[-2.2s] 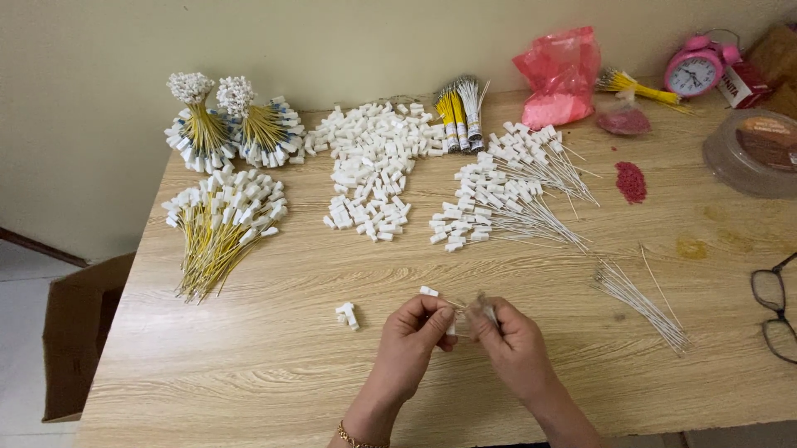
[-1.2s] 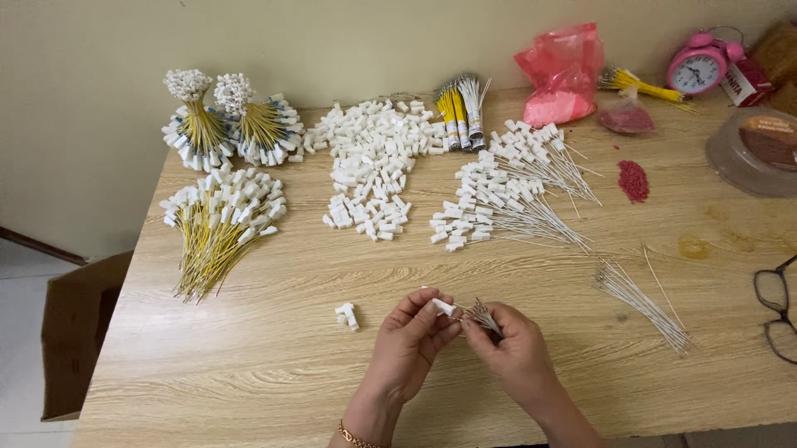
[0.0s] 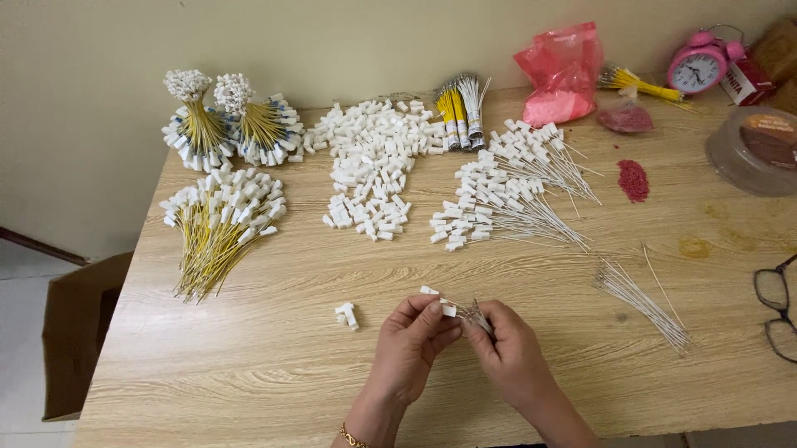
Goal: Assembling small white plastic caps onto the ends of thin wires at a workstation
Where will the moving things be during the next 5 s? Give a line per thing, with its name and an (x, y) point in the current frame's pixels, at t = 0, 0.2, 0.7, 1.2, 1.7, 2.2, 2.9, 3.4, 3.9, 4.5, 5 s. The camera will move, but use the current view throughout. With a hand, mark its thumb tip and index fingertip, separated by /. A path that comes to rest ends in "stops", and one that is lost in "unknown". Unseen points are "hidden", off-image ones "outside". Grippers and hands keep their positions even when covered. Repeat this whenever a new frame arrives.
bundle of thin white wires: (479, 320) (473, 326) (474, 322) (471, 321) (503, 302) (477, 304) (476, 306) (473, 310) (483, 317) (484, 320) (477, 324)
left hand: (437, 308)/(436, 306) (437, 307)/(436, 305) (441, 308)/(438, 307) (445, 308)/(442, 308) (442, 302)/(440, 296) (352, 316)/(347, 300) (371, 290)/(369, 295) (448, 312)/(452, 306) (452, 316)/(456, 313) (427, 302)/(429, 290) (428, 303)/(426, 313)
right hand: (467, 323)/(468, 320) (468, 332)/(468, 322) (469, 330)/(470, 320) (465, 326)/(469, 324) (499, 301)/(487, 294) (472, 306)/(488, 327) (471, 312)/(470, 323) (467, 316)/(468, 329) (464, 323)/(461, 318) (467, 327)/(463, 321) (465, 329)/(467, 327)

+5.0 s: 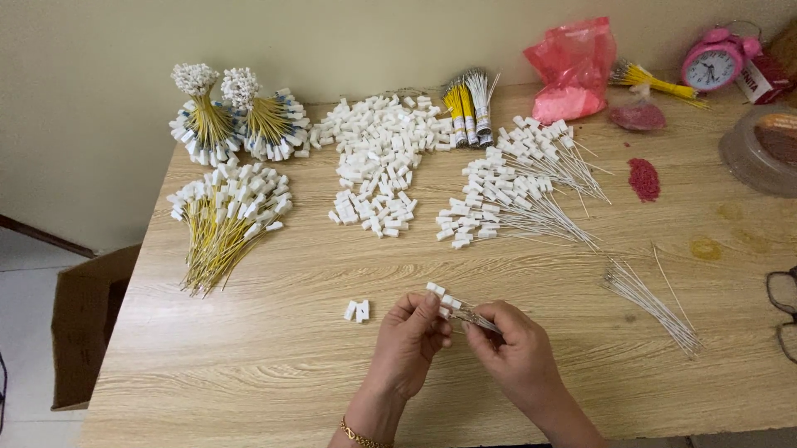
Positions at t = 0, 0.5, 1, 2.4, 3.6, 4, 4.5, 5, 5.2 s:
bundle of thin white wires: (482, 322) (477, 326) (475, 325) (474, 316) (487, 297) (477, 305) (483, 315) stops
small white plastic cap: (366, 309) (366, 309) (366, 309) (366, 309) hidden hidden hidden (449, 310) (442, 318)
small white plastic cap: (359, 314) (359, 314) (359, 314) (359, 314) hidden hidden hidden (439, 309) hidden
left hand: (433, 300)/(430, 310) (441, 301)/(434, 315) (442, 303)/(435, 317) (453, 301)/(443, 310) (373, 301)/(368, 298) (431, 302)/(429, 301) (455, 310)/(454, 315) (433, 300)/(439, 295) (436, 304)/(446, 298)
right hand: (470, 327)/(472, 325) (465, 332)/(465, 324) (465, 332)/(470, 325) (467, 319)/(471, 319) (482, 304)/(480, 311) (470, 312)/(466, 321) (465, 321)/(462, 315) stops

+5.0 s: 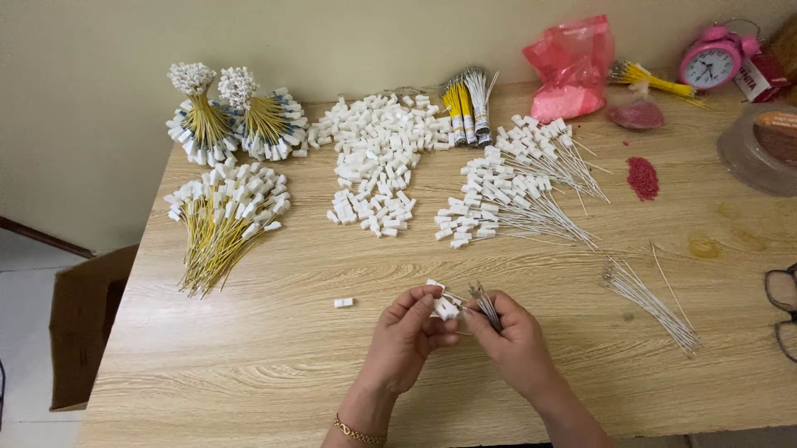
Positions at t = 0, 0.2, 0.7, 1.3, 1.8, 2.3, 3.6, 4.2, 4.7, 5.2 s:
bundle of thin white wires: (488, 309) (484, 309) (484, 310) (486, 312) (486, 310) (485, 314) (487, 319) (480, 319) stops
left hand: (432, 299)/(438, 294) (435, 302)/(445, 296) (449, 309)/(451, 308) (449, 305)/(450, 313) (446, 316)/(442, 294) (439, 308)/(435, 289) (444, 315)/(448, 307) stops
right hand: (468, 317)/(468, 314) (466, 315)/(464, 312) (467, 313)/(465, 314) (465, 315)/(462, 313) (469, 316)/(466, 317) (467, 321)/(463, 318) (475, 327)/(476, 330) stops

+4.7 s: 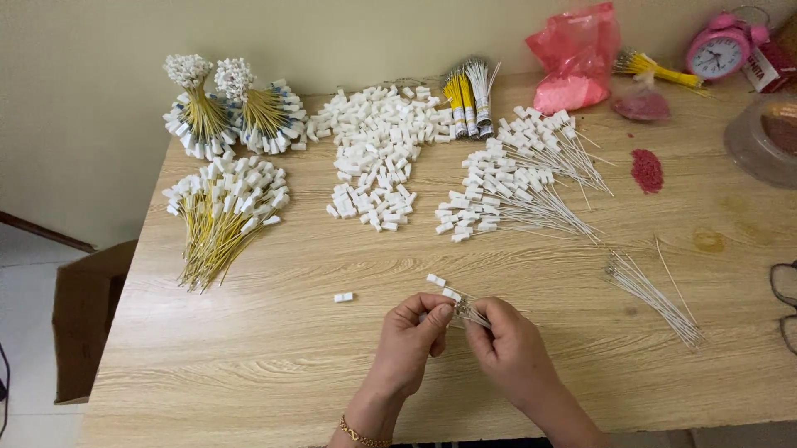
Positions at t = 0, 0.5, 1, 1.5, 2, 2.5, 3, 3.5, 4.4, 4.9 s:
bundle of thin white wires: (476, 316) (475, 315) (482, 311) (480, 312) (489, 313) (489, 316) (474, 300) (484, 295) (489, 298) (494, 305)
left hand: (449, 307)/(451, 309) (450, 308)/(451, 308) (454, 305)/(456, 304) (448, 299)/(453, 308) (441, 302)/(448, 306) (442, 298)/(445, 313) (437, 282)/(438, 297) (441, 287)/(446, 298) (460, 299)/(464, 306) (440, 302)/(431, 277)
right hand: (469, 324)/(472, 319) (469, 322)/(475, 324) (471, 315)/(469, 313) (470, 317)/(471, 312) (482, 323)/(479, 312) (478, 323)/(476, 316) (463, 307)/(467, 302) (475, 299)/(463, 297) (475, 306)/(474, 318) (473, 309)/(470, 310)

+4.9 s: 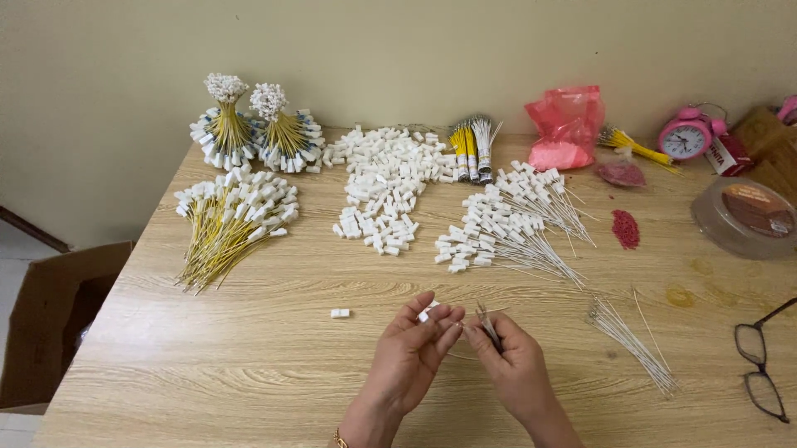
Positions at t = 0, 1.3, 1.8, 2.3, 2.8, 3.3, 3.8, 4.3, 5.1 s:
bundle of thin white wires: (489, 329) (485, 328) (485, 328) (482, 330) (481, 331) (513, 313) (476, 321) (463, 333) (480, 335)
small white plastic cap: (425, 316) (442, 322) (448, 322) (449, 324) (459, 330) (453, 324) (448, 317) hidden hidden
small white plastic cap: (340, 312) (340, 312) (340, 312) (340, 312) (340, 312) (340, 312) hidden hidden (452, 332)
left hand: (439, 320)/(431, 298) (448, 323)/(446, 312) (439, 318)/(448, 305) (441, 317)/(450, 306) (449, 325)/(457, 316) (443, 318)/(435, 294) (342, 322)/(343, 316) (443, 332)/(448, 327) (444, 331)/(448, 322)
right hand: (469, 331)/(466, 332) (471, 332)/(471, 342) (476, 330)/(473, 339) (470, 334)/(467, 339) (472, 334)/(470, 337) (505, 308)/(491, 303) (470, 327)/(467, 335) (460, 340)/(453, 339) (467, 339)/(460, 342)

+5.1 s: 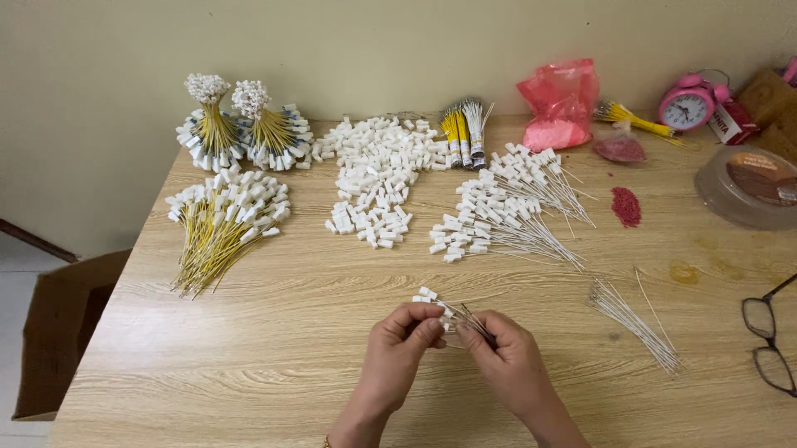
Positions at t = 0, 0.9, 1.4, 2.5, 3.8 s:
bundle of thin white wires: (474, 326) (472, 329) (472, 325) (524, 297) (477, 314)
small white plastic cap: (446, 324) (443, 324) (446, 327) (427, 294) hidden
left hand: (439, 323)/(442, 314) (431, 319)/(438, 312) (439, 326)/(440, 318) (438, 295)/(439, 289) (386, 269)/(391, 256)
right hand: (462, 331)/(455, 333) (460, 334)/(468, 350) (460, 332)/(462, 338) (515, 295)/(502, 290) (472, 319)/(466, 330)

